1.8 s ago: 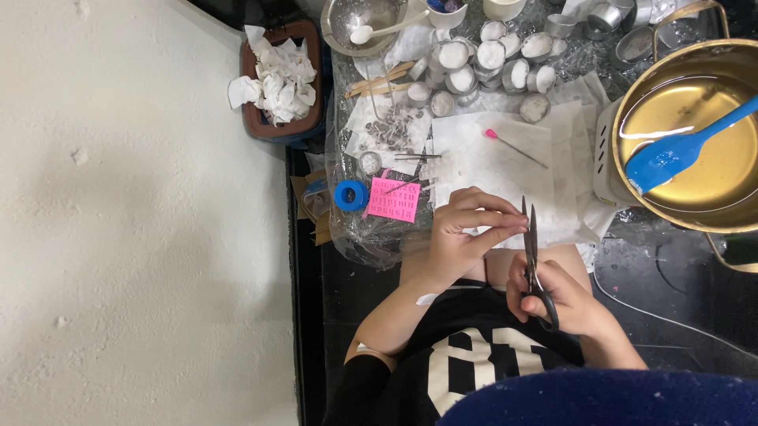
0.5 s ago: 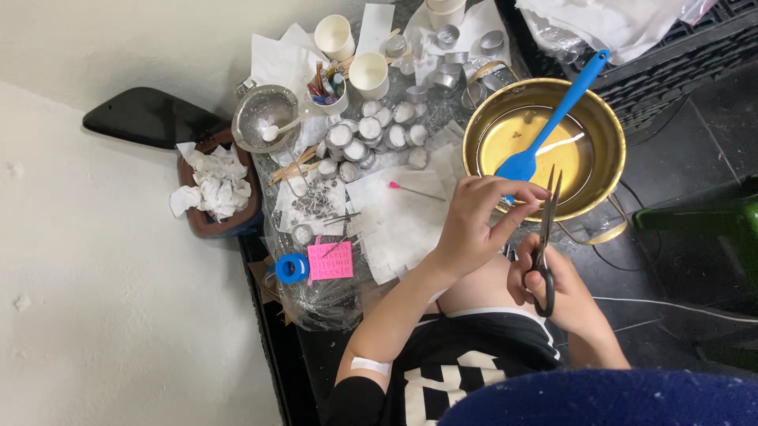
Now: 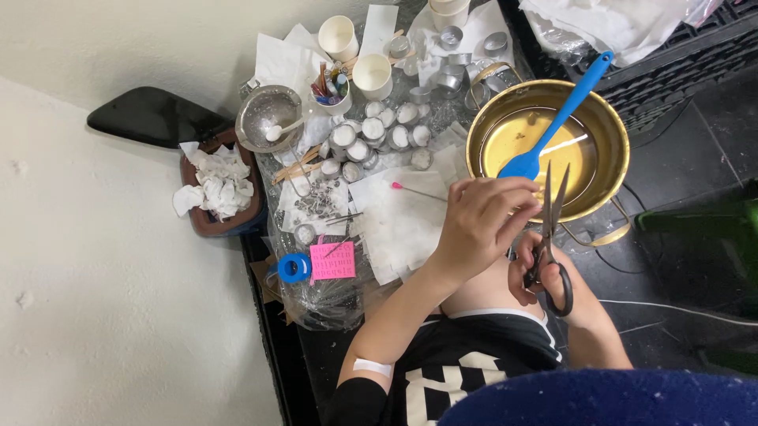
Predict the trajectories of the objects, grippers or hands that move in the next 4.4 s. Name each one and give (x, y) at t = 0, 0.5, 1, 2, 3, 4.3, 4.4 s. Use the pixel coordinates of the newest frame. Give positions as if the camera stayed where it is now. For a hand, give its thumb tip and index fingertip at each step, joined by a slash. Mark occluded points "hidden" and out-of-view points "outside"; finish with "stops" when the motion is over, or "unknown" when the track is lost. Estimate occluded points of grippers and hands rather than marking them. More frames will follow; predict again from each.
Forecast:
black-handled scissors: (548, 246) (540, 276) (537, 283) (538, 292) (538, 290) (551, 260) (555, 254)
tiny white wax piece: (541, 201) (526, 216) (510, 218) (488, 233) (493, 231) (491, 182) hidden
left hand: (537, 208)/(530, 198) (517, 219)/(516, 207) (502, 222)/(500, 212) (483, 240)/(490, 205) (489, 236)/(499, 201) (482, 191)/(482, 181) (446, 202)/(443, 193)
right hand: (557, 273)/(531, 266) (558, 313)/(531, 296) (549, 317)/(540, 311) (553, 326)/(548, 317) (549, 324)/(547, 315) (546, 293)/(553, 292) (549, 286)/(548, 285)

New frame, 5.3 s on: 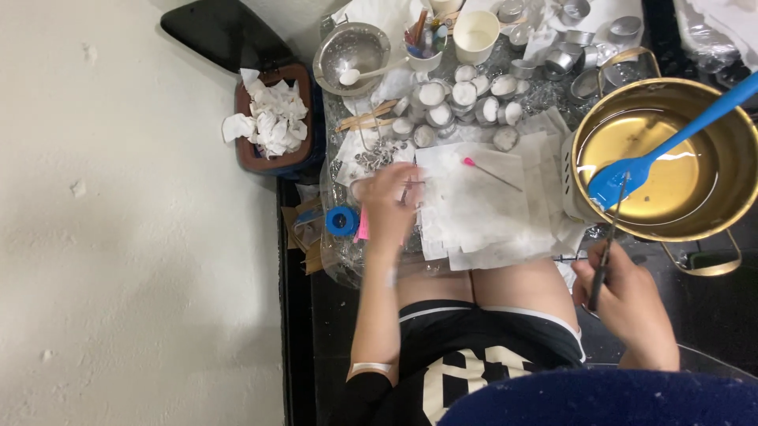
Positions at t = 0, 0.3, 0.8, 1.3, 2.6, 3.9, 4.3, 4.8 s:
black-handled scissors: (606, 251) (602, 247) (605, 250) (606, 256) (516, 285) (518, 288) stops
translucent silicone mold: (437, 193) (437, 193) (437, 193) hidden (478, 214) (483, 217) (481, 218) (477, 218)
left hand: (425, 187)/(421, 174) (610, 203)/(608, 162) (644, 162)/(639, 132) (482, 163)/(489, 145) (485, 213)/(480, 192) (495, 223)/(489, 198) (493, 223)/(490, 199) (488, 223)/(494, 202)
right hand: (576, 265)/(589, 268) (563, 260)/(597, 261) (567, 259)/(604, 268) (573, 269)/(585, 270) (519, 317)/(510, 310) (524, 322)/(520, 314) (517, 321)/(522, 312) (525, 326)/(524, 314)

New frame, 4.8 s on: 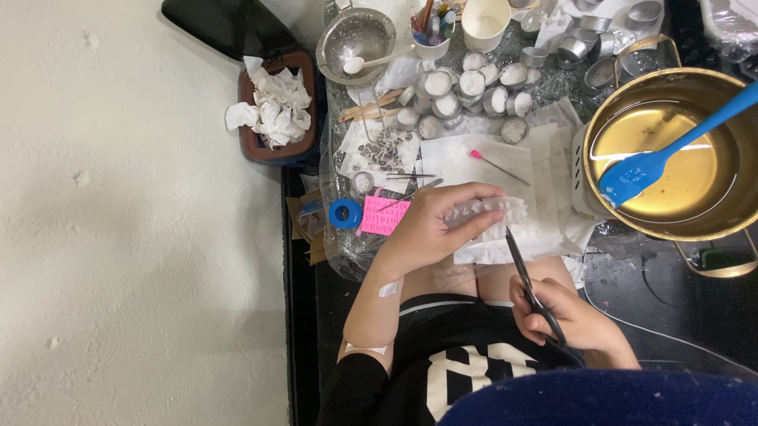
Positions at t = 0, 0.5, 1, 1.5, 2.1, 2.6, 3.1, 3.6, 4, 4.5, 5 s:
black-handled scissors: (528, 289) (525, 289) (531, 288) (531, 284) (531, 282) (531, 282) (532, 282) (531, 281) (531, 281) (588, 258) (599, 243)
translucent silicone mold: (484, 213) (487, 210) (487, 213) (490, 220) (488, 220) (490, 220) (494, 220) (492, 221) (490, 219) (489, 233) (463, 209)
left hand: (496, 218)/(503, 196) (496, 210)/(488, 188) (497, 214)/(489, 192) (503, 221)/(494, 199) (502, 220)/(494, 197) (503, 222)/(495, 200) (507, 224)/(497, 204) (503, 224)/(495, 204) (502, 221)/(496, 202) (494, 227)/(491, 207) (466, 204)/(468, 189)
right hand: (531, 323)/(530, 311) (503, 319)/(522, 301) (509, 316)/(529, 301) (509, 312)/(528, 298) (508, 308)/(527, 294) (508, 311)/(526, 294) (508, 307)/(527, 290) (506, 304)/(525, 285) (507, 305)/(529, 283) (528, 267)/(558, 256) (524, 243)/(565, 238)

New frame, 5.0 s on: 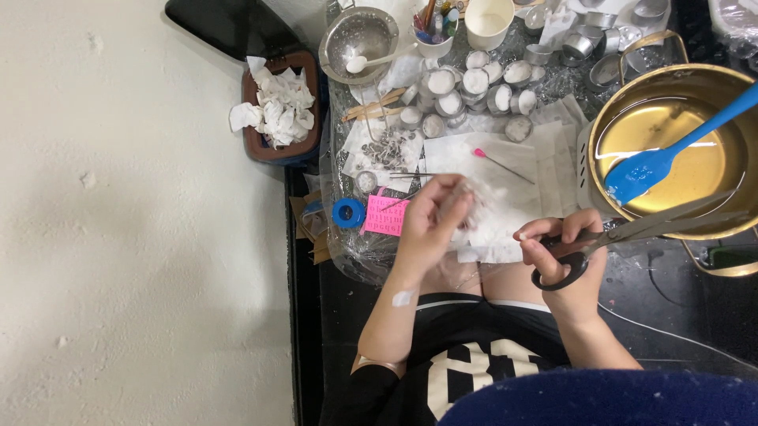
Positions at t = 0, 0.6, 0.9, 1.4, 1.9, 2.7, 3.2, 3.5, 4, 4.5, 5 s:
black-handled scissors: (602, 239) (606, 246) (602, 251) (528, 286) (531, 281) (638, 237) (648, 241) (628, 231) (645, 233) (702, 247) (687, 237)
translucent silicone mold: (464, 206) (445, 182) stops
tiny white wax piece: (522, 235) (526, 241) (526, 244) (533, 241) (532, 233) (666, 170) (626, 198) (655, 209) (673, 204) (624, 230) (616, 225)
left hand: (467, 201)/(469, 186) (521, 251)/(527, 230) (519, 248)/(522, 238) (526, 244)/(519, 230) (511, 242)/(527, 227) (649, 178)/(657, 171) (613, 205)/(619, 195) (638, 213)/(642, 201) (658, 213)/(660, 199) (610, 234)/(607, 234) (603, 226)/(602, 218)
right hand: (526, 240)/(567, 235) (532, 246)/(571, 241) (575, 277)/(568, 250) (529, 329)/(513, 305) (518, 317)/(522, 303) (628, 265)/(605, 259) (610, 265)/(605, 262) (597, 262)/(592, 258) (654, 258)/(588, 253) (629, 235)/(639, 226) (619, 233)/(627, 220)

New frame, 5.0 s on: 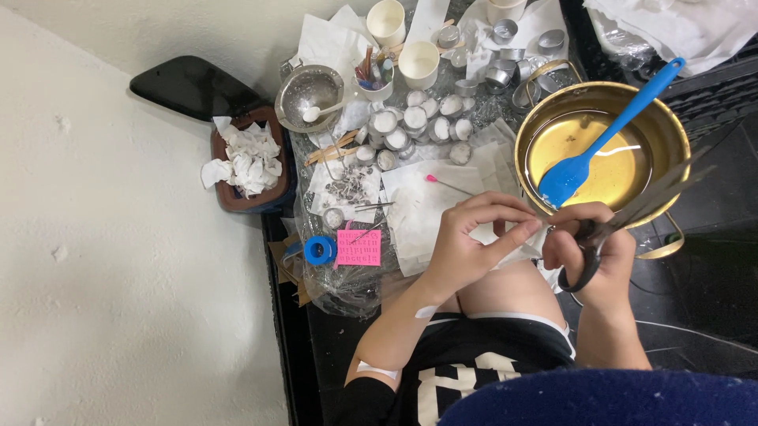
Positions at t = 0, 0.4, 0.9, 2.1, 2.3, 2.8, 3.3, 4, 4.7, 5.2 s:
black-handled scissors: (610, 228) (536, 249) (536, 246) (527, 272) (528, 274) (529, 277) (558, 248) (582, 236) (619, 207) (601, 217)
tiny white wax piece: (548, 226) (529, 210) (525, 212) (515, 221) (514, 224) (515, 225) (557, 193) (540, 190) hidden hidden
left hand: (535, 229)/(533, 222) (525, 218)/(525, 224) (521, 218)/(521, 212) (511, 231)/(515, 201) (512, 235)/(518, 201) (512, 237)/(516, 209) (549, 203)/(556, 183) (532, 198)/(533, 181) (343, 228)/(337, 224) (381, 203)/(375, 190)
right hand: (554, 233)/(560, 221) (499, 269)/(525, 244) (503, 262)/(532, 251) (538, 310)/(526, 301) (533, 316)/(531, 304) (524, 310)/(532, 304) (540, 278)/(550, 282) (597, 253)/(564, 260) (652, 212)/(603, 239) (644, 240)/(579, 249)

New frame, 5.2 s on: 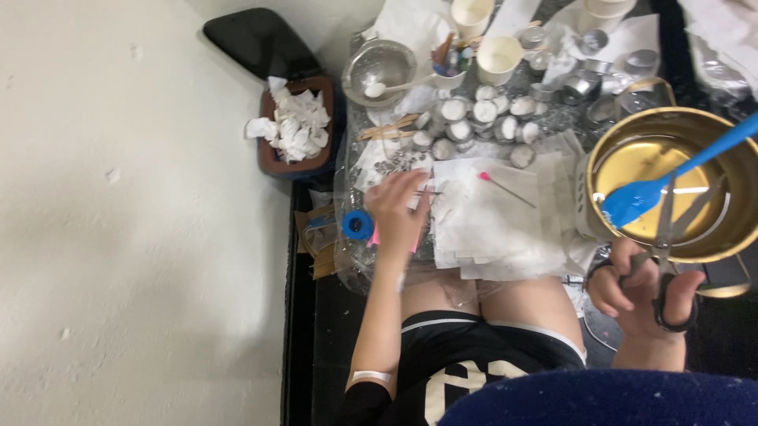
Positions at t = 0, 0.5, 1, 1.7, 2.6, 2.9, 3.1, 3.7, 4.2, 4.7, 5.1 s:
black-handled scissors: (661, 248) (646, 257) (645, 252) (595, 252) (508, 281) (512, 282) (515, 282) (511, 289) (509, 294) (512, 293) (517, 298)
translucent silicone mold: (451, 200) (451, 200) (451, 200) (451, 200) (483, 211) (484, 212) (480, 210) (472, 203) (474, 206) (481, 208) (482, 212)
left hand: (432, 191)/(428, 177) (656, 267)/(679, 205) (653, 257)/(663, 210) (452, 220)/(437, 187) (472, 224)/(478, 208) (469, 224)/(482, 210) (470, 225)/(483, 209) (471, 226)/(465, 207) (473, 230)/(462, 205) (477, 235)/(468, 220) (465, 230)/(473, 225)
right hand: (707, 280)/(628, 277) (686, 284)/(600, 283) (690, 275)/(603, 276) (610, 276)/(565, 275) (490, 300)/(499, 303) (493, 300)/(500, 302) (494, 298)/(504, 300) (492, 308)/(502, 309) (490, 314)/(507, 315) (495, 313)/(513, 316) (501, 322)/(520, 319)

